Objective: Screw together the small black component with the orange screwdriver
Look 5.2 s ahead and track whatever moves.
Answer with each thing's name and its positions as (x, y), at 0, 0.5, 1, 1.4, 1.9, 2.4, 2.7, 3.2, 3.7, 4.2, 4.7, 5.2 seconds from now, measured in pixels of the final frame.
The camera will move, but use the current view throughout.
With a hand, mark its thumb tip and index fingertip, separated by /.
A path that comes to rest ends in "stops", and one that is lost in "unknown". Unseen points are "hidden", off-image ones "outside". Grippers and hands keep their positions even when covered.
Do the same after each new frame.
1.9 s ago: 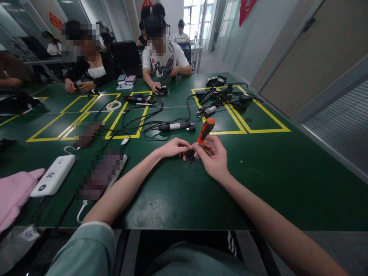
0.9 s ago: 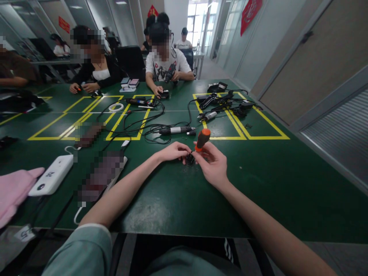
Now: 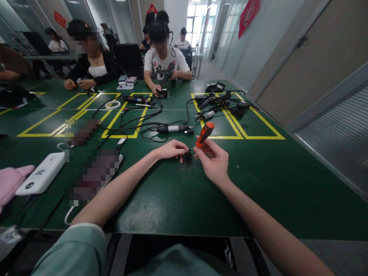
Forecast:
right hand: (192, 149)/(193, 141) (192, 148)/(194, 139) (196, 147)/(197, 134) (192, 149)/(191, 140) (196, 147)/(199, 137) (202, 143)/(197, 138) (198, 146)/(200, 143) (200, 144)/(197, 144) (201, 143)/(192, 143) (202, 143)/(195, 145) (200, 145)/(195, 143) (200, 145)/(192, 147)

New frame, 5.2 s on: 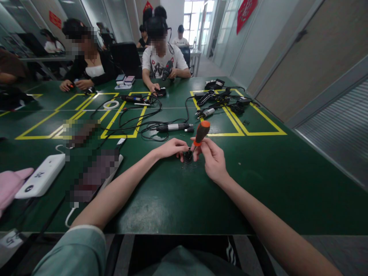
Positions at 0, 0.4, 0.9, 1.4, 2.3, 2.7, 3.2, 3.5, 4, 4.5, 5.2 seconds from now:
orange and black screwdriver: (201, 135) (198, 138) (202, 133) (199, 134) (190, 132) (195, 130) (205, 132) (201, 131) (207, 132) (203, 134) (204, 135)
right hand: (200, 143)/(192, 145) (189, 149)/(192, 148) (194, 147)/(199, 132) (194, 149)/(194, 138) (189, 148)/(189, 148) (189, 147)/(191, 144) (190, 145)/(198, 141) (190, 146)/(195, 147) (194, 146)/(196, 133) (190, 146)/(192, 139) (193, 146)/(199, 137)

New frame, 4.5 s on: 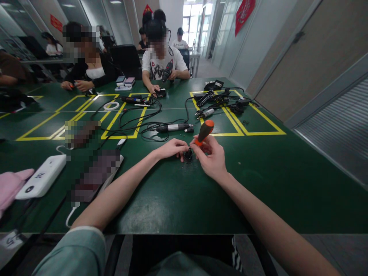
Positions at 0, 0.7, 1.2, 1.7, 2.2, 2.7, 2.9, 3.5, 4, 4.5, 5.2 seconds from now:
right hand: (191, 145)/(192, 138) (193, 146)/(199, 136) (196, 142)/(192, 131) (195, 145)/(195, 141) (194, 144)/(199, 144) (189, 148)/(195, 150) (190, 148)/(195, 141) (195, 145)/(200, 135) (194, 144)/(199, 138) (196, 145)/(199, 136) (198, 145)/(201, 130)

